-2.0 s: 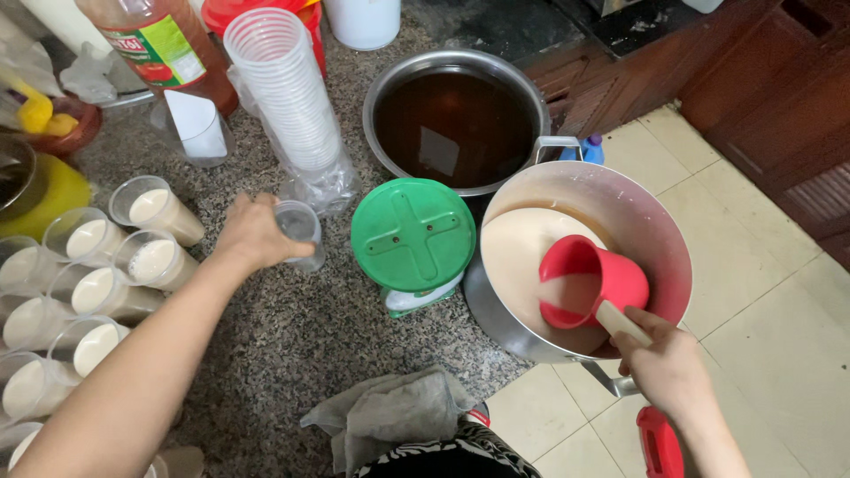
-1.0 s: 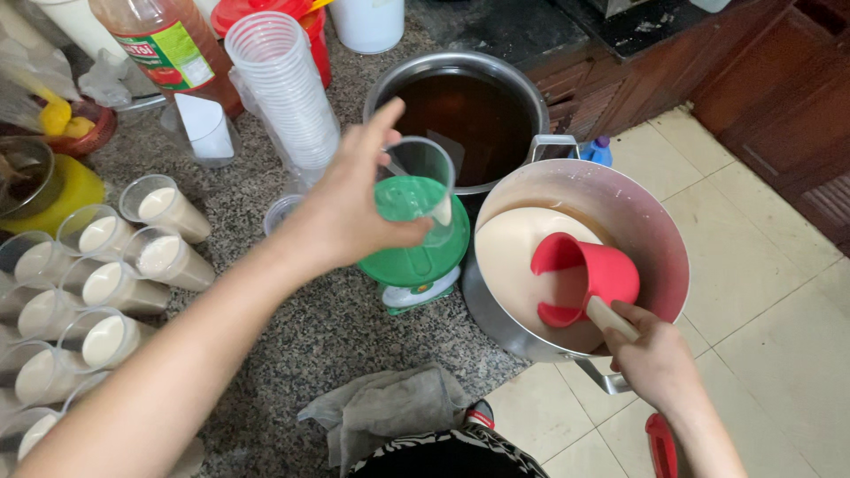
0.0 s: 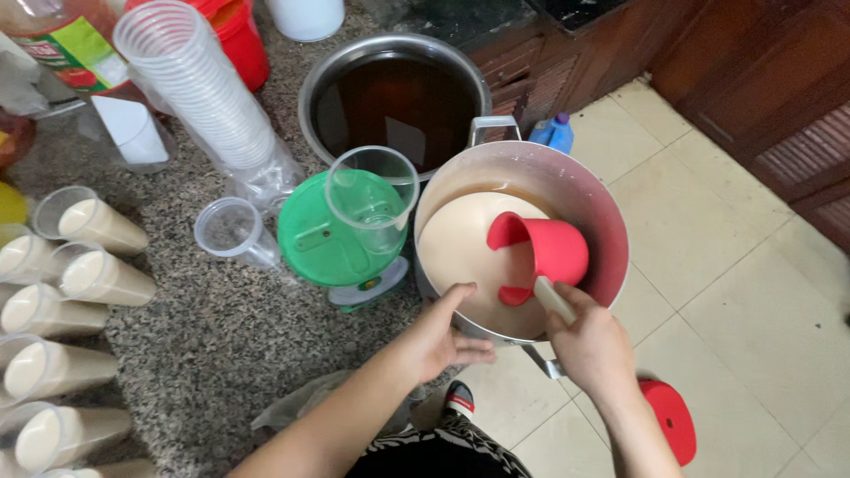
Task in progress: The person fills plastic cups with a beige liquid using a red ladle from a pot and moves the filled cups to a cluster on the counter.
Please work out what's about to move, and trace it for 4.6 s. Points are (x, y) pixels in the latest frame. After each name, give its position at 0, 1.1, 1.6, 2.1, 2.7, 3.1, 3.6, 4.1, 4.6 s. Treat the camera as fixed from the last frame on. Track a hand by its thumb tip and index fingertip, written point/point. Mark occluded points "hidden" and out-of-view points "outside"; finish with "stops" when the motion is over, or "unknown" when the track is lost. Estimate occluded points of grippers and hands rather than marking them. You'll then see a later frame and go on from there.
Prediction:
red ladle with white handle: (539, 259) (581, 283) (546, 291) (587, 239) (595, 209) (580, 152) (489, 141) (442, 125) (436, 126)
large metal pot with handles: (521, 243) (563, 284) (556, 266) (523, 242) (509, 240) (492, 256) stops
left hand: (477, 298)/(466, 298) (490, 367)/(441, 309) (488, 339)/(438, 290) (474, 314)/(457, 284) (458, 297)/(452, 287) (385, 367)/(382, 344) (332, 382)/(344, 368) (333, 400)/(348, 388) (339, 396)/(351, 387)
right hand: (559, 316)/(560, 286) (635, 404)/(610, 338) (601, 390)/(590, 387) (653, 391)/(632, 385) (692, 372)/(696, 400) (685, 341)/(688, 367) (575, 314)/(564, 323) (525, 312)/(508, 256) (520, 311)/(497, 265)

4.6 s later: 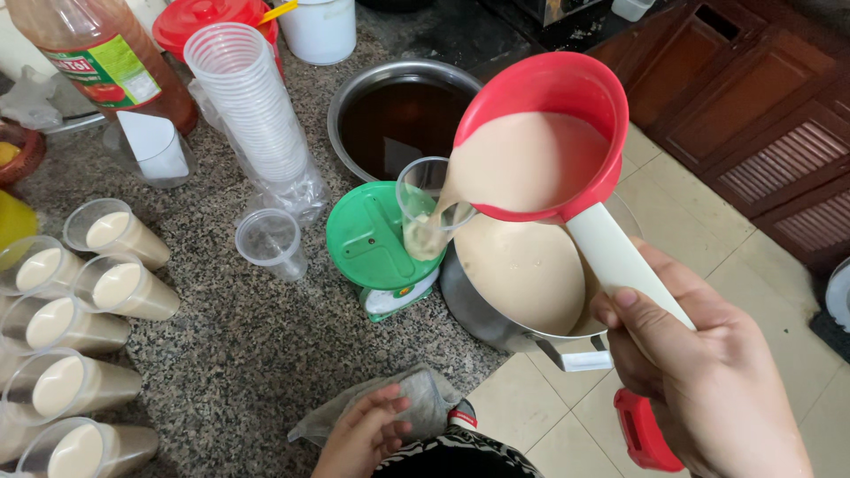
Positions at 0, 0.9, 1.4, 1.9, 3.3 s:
red ladle with white handle: (541, 139) (549, 130) (552, 125) (552, 129) (556, 134)
right hand: (629, 294)/(592, 259) (631, 290)/(616, 231) (630, 289)/(620, 227) (622, 294)/(613, 227) (618, 303)/(607, 231)

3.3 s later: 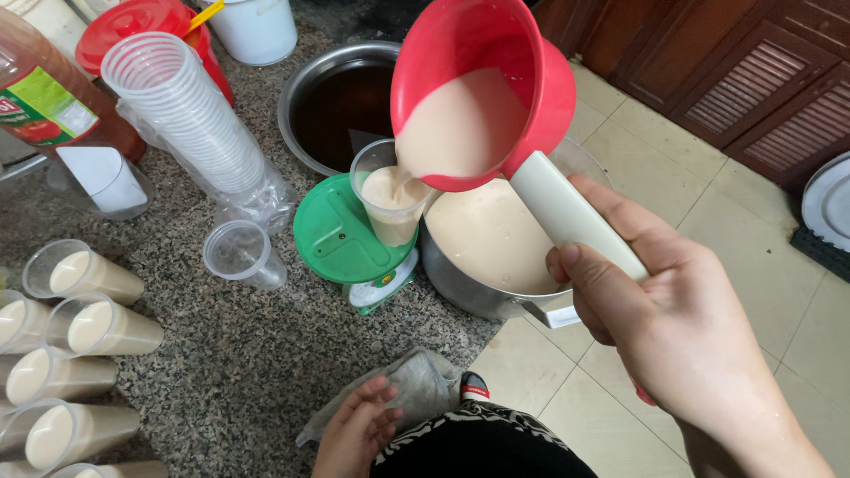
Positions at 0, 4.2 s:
red ladle with white handle: (481, 93) (596, 181)
left hand: (372, 400)/(383, 386) (286, 273)/(222, 237)
right hand: (568, 253)/(552, 183) (690, 270)/(701, 304)

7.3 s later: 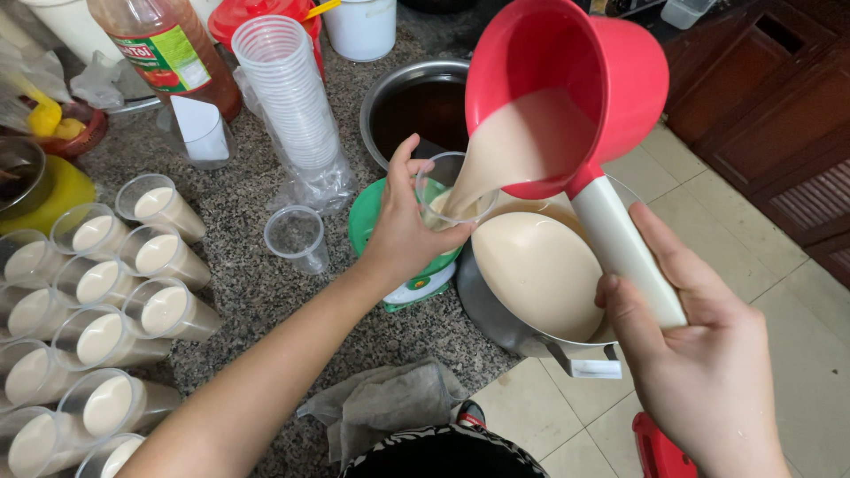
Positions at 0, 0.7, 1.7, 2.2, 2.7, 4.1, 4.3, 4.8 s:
red ladle with white handle: (560, 97) (552, 88) (530, 104) (638, 187) (613, 261) (649, 213) (674, 157) (609, 130)
large metal pot with handles: (563, 263) (563, 263) (563, 263) (577, 258) (598, 270) (599, 262) (584, 261) (561, 267)
left hand: (473, 227)/(416, 138) (469, 234)/(412, 145) (487, 335)/(447, 305) (531, 314)/(527, 318) (529, 353)/(531, 334) (522, 314)/(511, 303) (513, 313)/(503, 300) (495, 307)/(489, 297)
right hand: (621, 288)/(641, 211) (611, 295)/(631, 219) (617, 274)/(611, 209) (731, 337)/(723, 318) (670, 370)/(656, 320) (755, 367)/(729, 315) (797, 329)/(755, 265) (700, 292)/(682, 227)

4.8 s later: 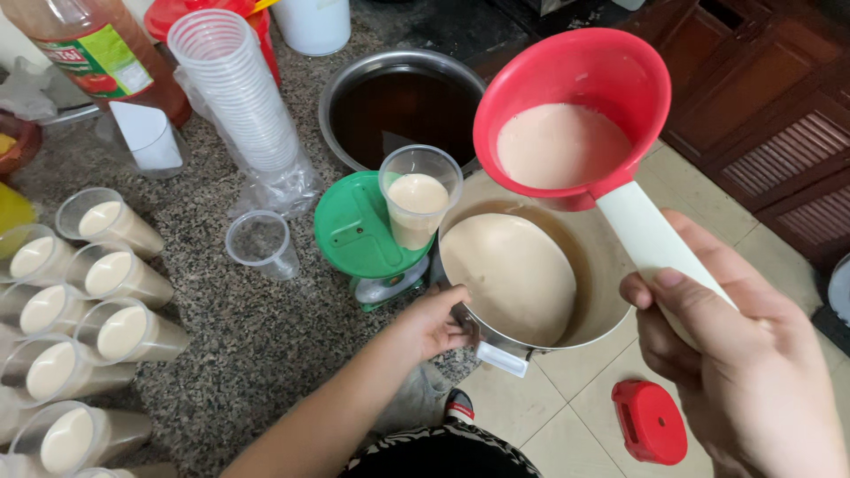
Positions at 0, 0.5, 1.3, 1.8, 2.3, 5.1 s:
red ladle with white handle: (571, 119) (518, 119) (517, 111) (514, 112) (540, 121) (646, 222)
left hand: (473, 302)/(466, 292) (475, 300)/(466, 290) (474, 301)/(465, 290) (475, 298)/(464, 286) (488, 308)/(443, 309) (304, 269)/(247, 218)
right hand: (670, 278)/(648, 213) (608, 271)/(594, 206) (605, 267)/(611, 203) (605, 266)/(607, 203) (669, 264)/(638, 215) (752, 352)/(728, 306)

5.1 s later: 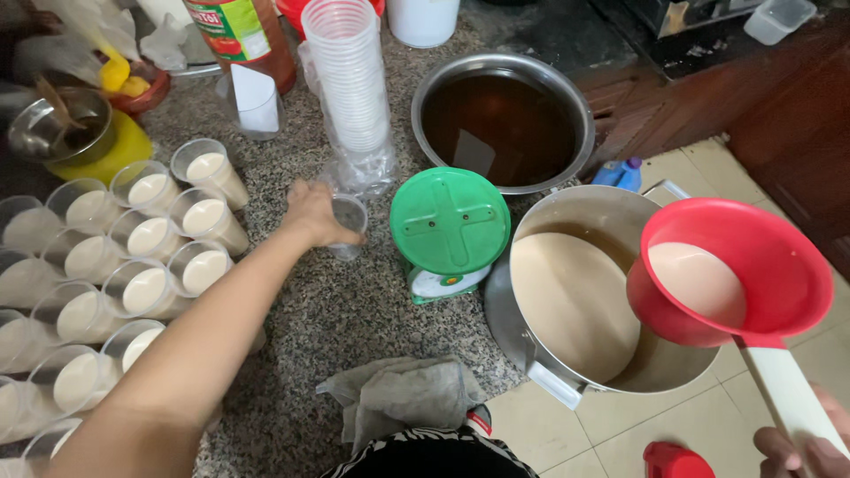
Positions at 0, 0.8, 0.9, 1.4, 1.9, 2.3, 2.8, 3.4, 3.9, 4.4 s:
red ladle with white handle: (730, 274) (713, 245) (722, 231) (691, 138) (632, 125) (636, 115) (644, 104) (621, 118) (618, 110) (589, 126)
clear plastic cup: (345, 222) (356, 150) (410, 152) (512, 199) (506, 199) (503, 200) (495, 209) stops
left hand: (362, 245)/(321, 186) (366, 202)/(332, 87) (417, 206)/(386, 84) (526, 245)/(502, 126) (524, 241)/(480, 119) (519, 238)/(475, 119) (499, 267)/(439, 147) (459, 276)/(408, 178) (457, 283)/(407, 188) (524, 333)/(480, 292)
right hand: (833, 444)/(813, 386) (812, 415)/(774, 365) (823, 407)/(786, 366) (776, 356)/(785, 276) (692, 325)/(712, 251) (689, 325)/(716, 247) (680, 330)/(716, 251) (667, 348)/(689, 260) (663, 367)/(686, 276) (664, 341)/(675, 263)

